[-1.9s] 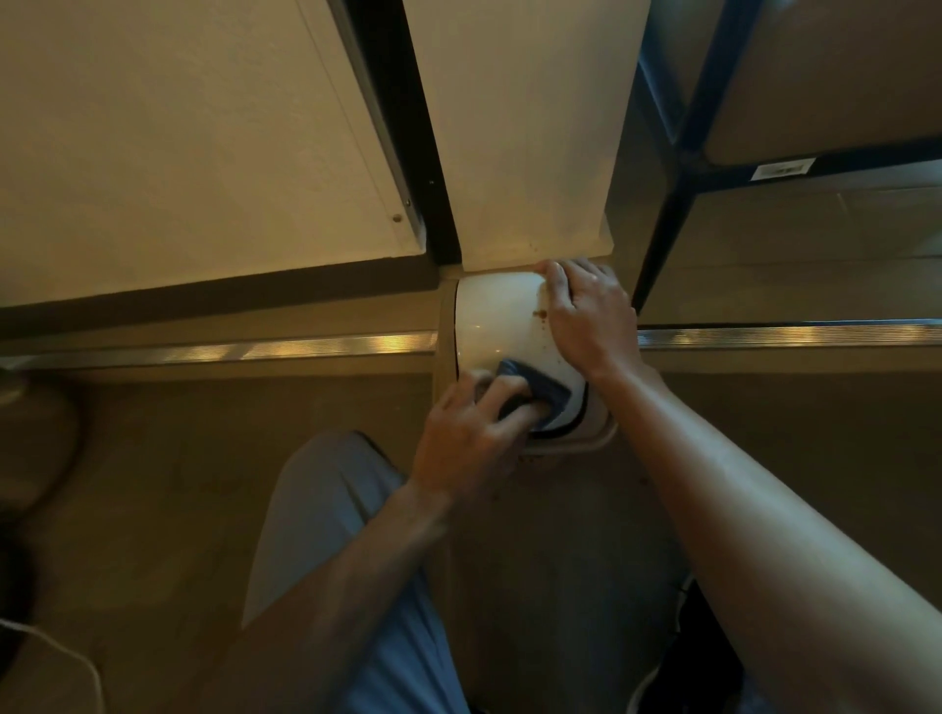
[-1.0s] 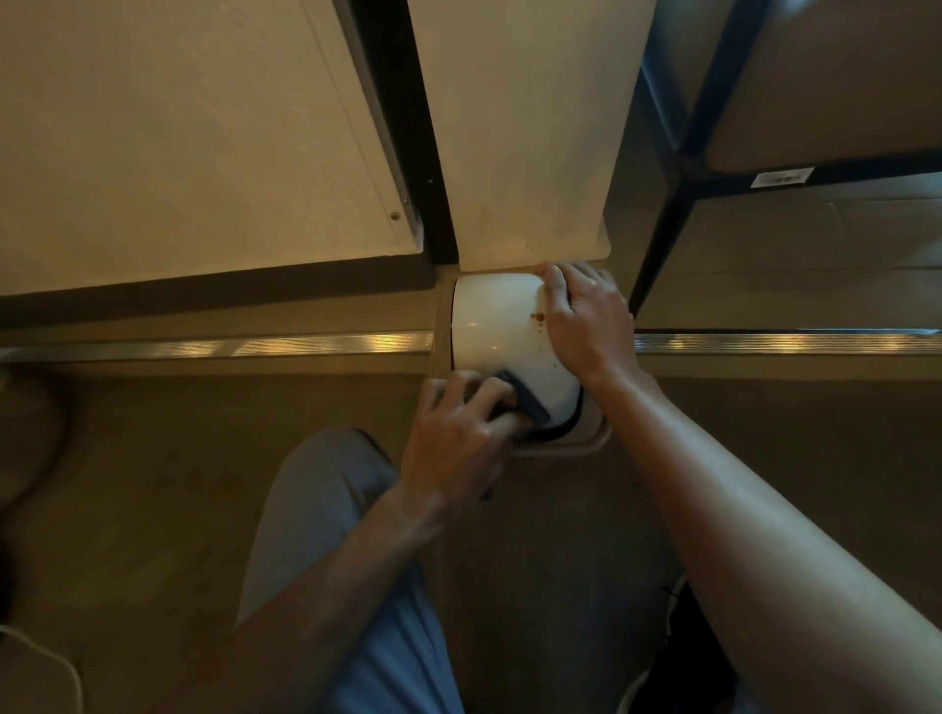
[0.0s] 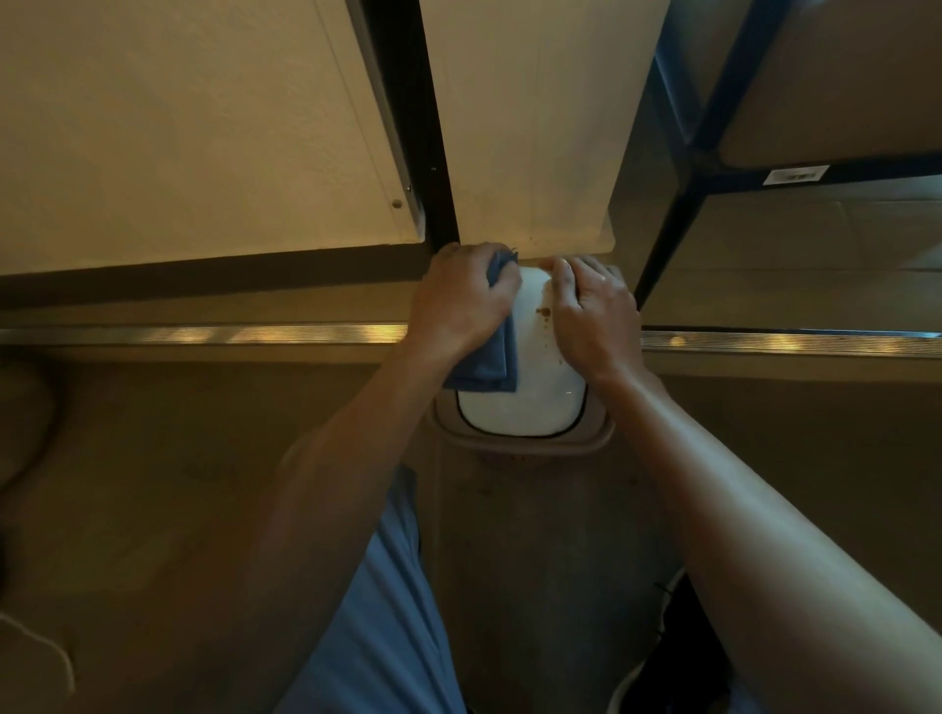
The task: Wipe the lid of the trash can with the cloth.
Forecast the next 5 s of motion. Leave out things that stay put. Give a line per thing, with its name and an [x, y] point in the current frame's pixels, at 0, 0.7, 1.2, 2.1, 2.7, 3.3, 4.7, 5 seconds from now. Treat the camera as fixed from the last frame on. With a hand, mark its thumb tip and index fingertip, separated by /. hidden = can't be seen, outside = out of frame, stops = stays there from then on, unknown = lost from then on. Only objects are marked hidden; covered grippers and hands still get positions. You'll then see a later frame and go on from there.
blue cloth: [490, 336] [498, 352] [503, 327] [492, 344] [489, 325] [496, 340] [525, 333] [519, 338]
left hand: [512, 265]/[510, 253] [523, 268]/[521, 260] [525, 245]/[515, 275] [483, 266]/[481, 262] [495, 242]/[488, 273] [504, 261]/[506, 262] [495, 249]/[498, 226] [468, 255]/[492, 253]
right hand: [565, 262]/[541, 264] [565, 264]/[543, 266] [564, 266]/[543, 270] [562, 268]/[539, 270] [560, 269]/[538, 271] [561, 269]/[538, 268] [591, 258]/[577, 243] [492, 286]/[498, 262]

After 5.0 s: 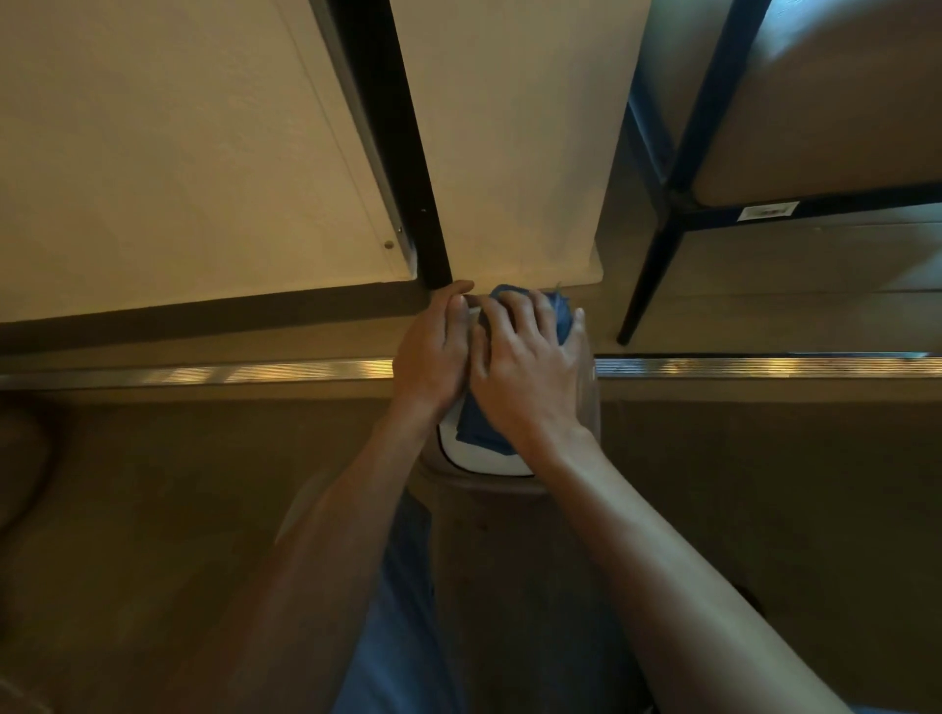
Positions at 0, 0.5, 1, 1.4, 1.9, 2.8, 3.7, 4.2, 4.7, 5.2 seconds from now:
blue cloth: [508, 375] [542, 381] [540, 374] [539, 366] [550, 383] [553, 396] [553, 378] [550, 376] [565, 375] [554, 377]
left hand: [455, 297]/[479, 293] [460, 302]/[476, 305] [460, 303]/[473, 309] [462, 301]/[478, 312] [463, 306]/[475, 313] [468, 309]/[474, 295] [469, 306]/[482, 310] [467, 308]/[479, 308] [472, 308]/[481, 309] [477, 308]/[489, 308]
right hand: [479, 326]/[485, 302] [523, 302]/[512, 296] [521, 327]/[514, 302] [523, 287]/[536, 319] [555, 328]/[565, 297] [567, 330]/[588, 299] [518, 296]/[514, 308] [529, 295]/[536, 320] [542, 297]/[539, 315] [550, 302]/[556, 330]

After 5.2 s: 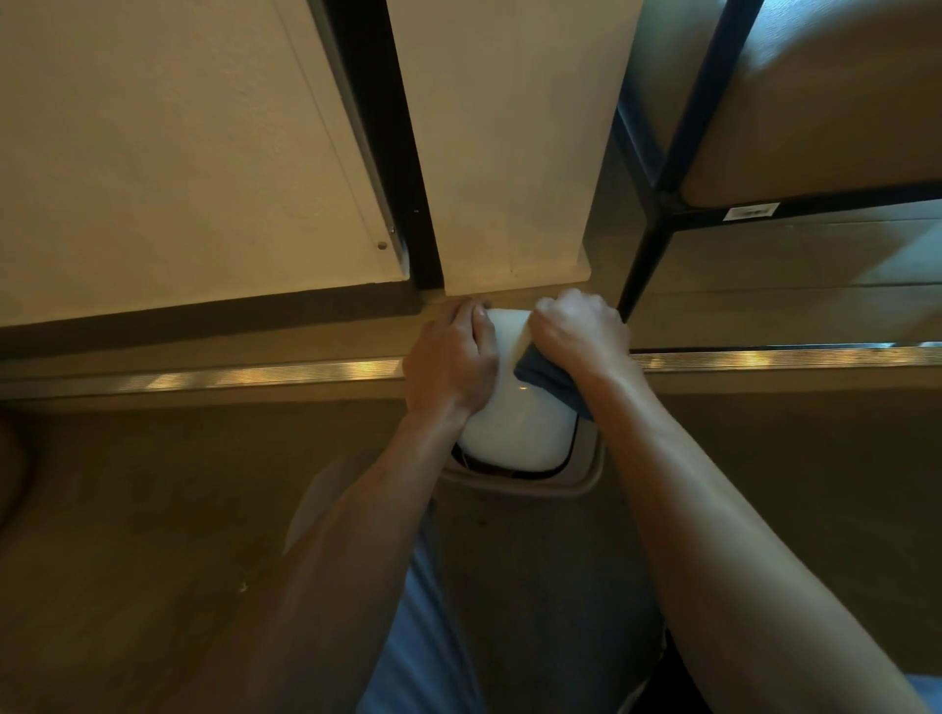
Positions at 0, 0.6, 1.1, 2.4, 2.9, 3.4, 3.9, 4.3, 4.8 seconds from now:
blue cloth: [552, 374] [550, 378] [563, 368] [576, 364] [573, 429] [571, 376] [569, 375] [575, 399] [566, 369]
left hand: [477, 308]/[488, 308] [475, 309]/[485, 311] [475, 308]/[483, 307] [470, 306]/[476, 303] [469, 307]/[476, 310] [472, 310]/[478, 299] [483, 302]/[493, 298] [500, 296]/[500, 296] [497, 299]/[499, 298]
right hand: [547, 301]/[553, 329] [555, 304]/[554, 326] [562, 344]/[551, 304] [577, 295]/[554, 308] [596, 403]/[617, 366] [584, 303]/[576, 285] [583, 304]/[576, 288] [600, 341]/[600, 318] [569, 283]/[549, 294]

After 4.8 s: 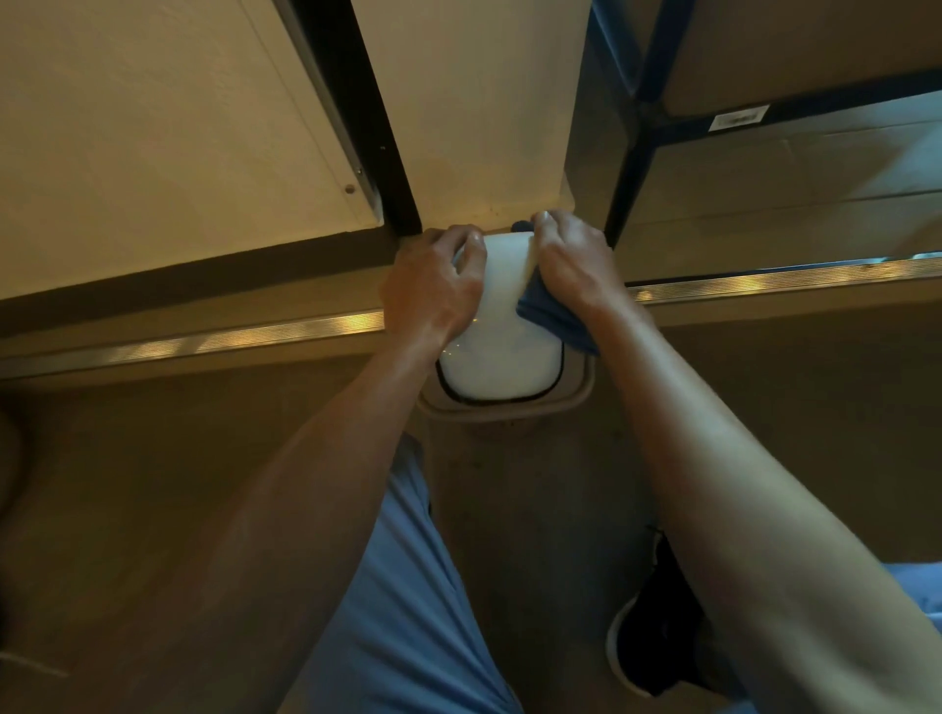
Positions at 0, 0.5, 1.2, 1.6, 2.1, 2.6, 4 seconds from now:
blue cloth: [548, 305] [555, 347] [546, 304] [538, 307] [552, 291] [547, 307] [535, 305]
right hand: [545, 211]/[526, 227] [581, 286]/[588, 262] [547, 219]/[529, 238] [514, 222]/[503, 230] [512, 220]/[503, 236] [549, 228]/[542, 218] [496, 219]/[503, 240]

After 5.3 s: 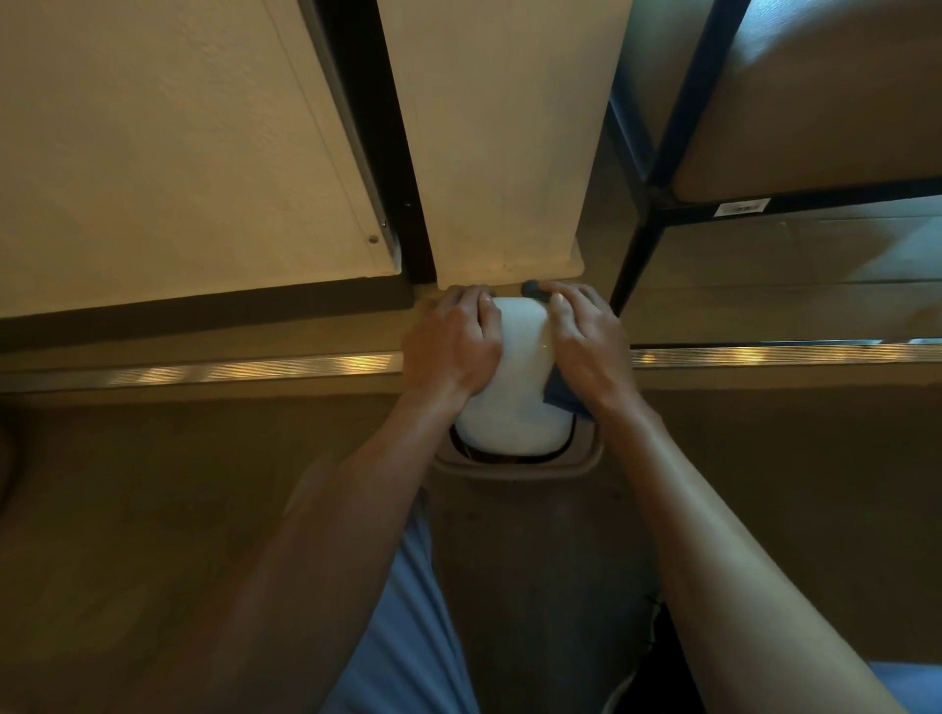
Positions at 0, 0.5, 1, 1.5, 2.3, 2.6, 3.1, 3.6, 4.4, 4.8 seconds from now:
blue cloth: [562, 375] [582, 362] [594, 364] [589, 343] [592, 359] [586, 377] [586, 434] [586, 425] [624, 395] [589, 409]
small trash can with white lid: [515, 378] [519, 378] [519, 378] [517, 377] [519, 375] [519, 365] [528, 379] [527, 377] [547, 389] [547, 389]
left hand: [483, 295]/[488, 297] [484, 295]/[488, 300] [487, 296]/[490, 297] [480, 294]/[487, 297] [482, 293]/[488, 295] [472, 288]/[477, 296] [483, 295]/[490, 300] [484, 294]/[489, 301] [531, 300]/[522, 258] [576, 374]/[564, 360]
right hand: [558, 295]/[536, 289] [545, 281]/[523, 294] [547, 282]/[532, 292] [561, 385]/[578, 331] [554, 409]/[580, 353] [585, 372]/[604, 317] [593, 425]/[614, 379] [602, 400]/[617, 356] [667, 388]/[670, 345] [635, 389]/[627, 329]

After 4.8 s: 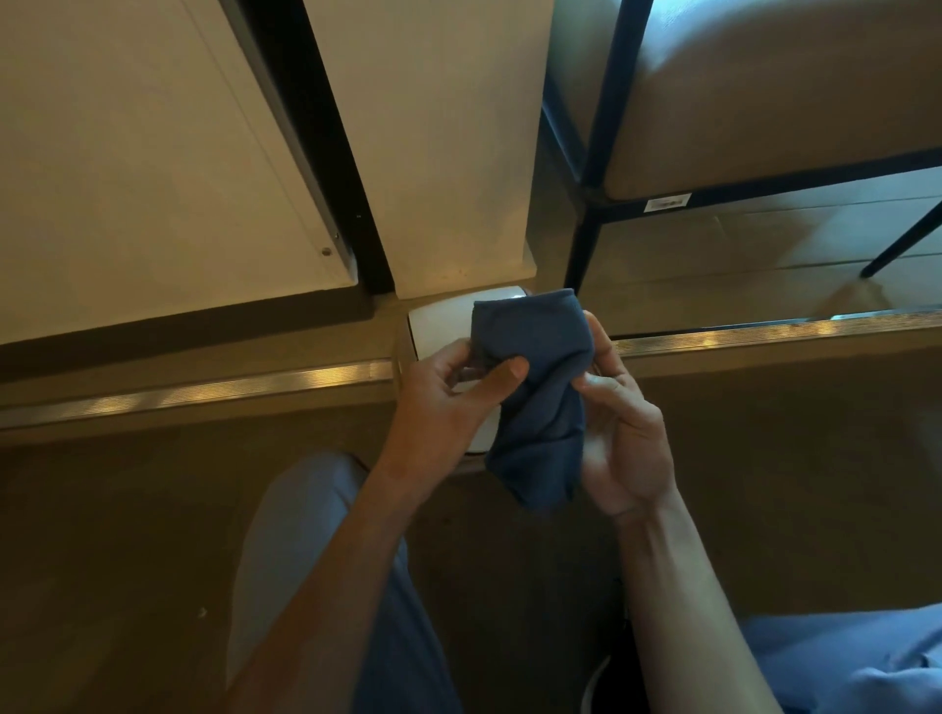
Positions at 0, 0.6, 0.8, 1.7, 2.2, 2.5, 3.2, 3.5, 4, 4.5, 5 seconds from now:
blue cloth: [536, 395] [433, 345] [449, 280] [464, 427] [483, 426] [503, 420] [461, 437] [508, 418] [414, 420] [427, 368] [423, 395]
small trash can with white lid: [471, 375] [471, 375] [471, 375] [503, 374] [502, 379] [501, 382] [498, 386] [495, 385] [493, 390] [483, 393] [462, 384]
left hand: [519, 361]/[510, 351] [427, 291]/[402, 279] [463, 282]/[444, 259] [478, 459]/[498, 427] [483, 457]/[498, 431] [506, 450]/[523, 420] [466, 467]/[459, 447] [516, 450]/[523, 422] [402, 435]/[411, 369] [422, 396]/[428, 347] [432, 382]/[386, 352]
right hand: [575, 371]/[565, 317] [548, 288]/[532, 262] [510, 295]/[489, 286] [510, 293]/[490, 293] [511, 296]/[491, 297] [508, 297]/[488, 297] [503, 302]/[484, 300] [503, 301]/[485, 301] [505, 303]/[486, 302] [498, 302]/[482, 300] [489, 302]/[479, 303]

